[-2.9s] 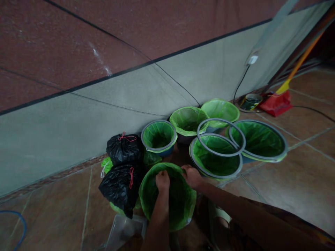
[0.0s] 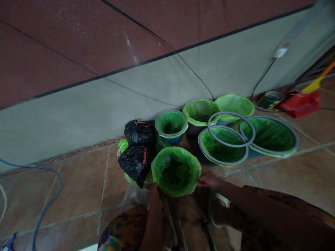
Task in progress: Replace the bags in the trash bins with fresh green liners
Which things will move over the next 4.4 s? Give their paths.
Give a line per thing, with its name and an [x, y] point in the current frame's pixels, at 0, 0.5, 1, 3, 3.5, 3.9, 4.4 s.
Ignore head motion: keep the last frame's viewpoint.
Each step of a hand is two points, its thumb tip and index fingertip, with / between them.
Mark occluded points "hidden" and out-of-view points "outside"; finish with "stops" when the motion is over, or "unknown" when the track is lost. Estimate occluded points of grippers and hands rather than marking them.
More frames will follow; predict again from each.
grey plastic bin ring: [231, 130] [231, 130] [231, 130] [229, 129] [192, 126] [171, 166] [172, 171]
left hand: [157, 183]/[160, 182] [154, 182]/[157, 181] [157, 178]/[155, 177] [159, 165]/[159, 163] [148, 159]/[150, 161] [147, 167]/[149, 168] [150, 176]/[151, 178]
right hand: [198, 179]/[199, 178] [201, 176]/[200, 178] [194, 167]/[195, 166] [223, 134]/[220, 137] [211, 138]/[213, 140] [189, 162]/[190, 163] [189, 166]/[191, 163]

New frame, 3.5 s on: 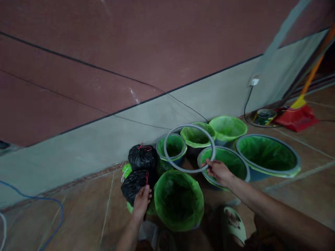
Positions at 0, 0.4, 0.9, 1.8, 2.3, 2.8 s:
grey plastic bin ring: [189, 149] [172, 192] [175, 198] [180, 199] stops
left hand: [149, 185]/[151, 187] [149, 193]/[151, 195] [153, 204]/[154, 207] unknown
right hand: [206, 160]/[208, 163] [189, 186]/[191, 188] [192, 191]/[194, 187] [197, 191]/[199, 189] stops

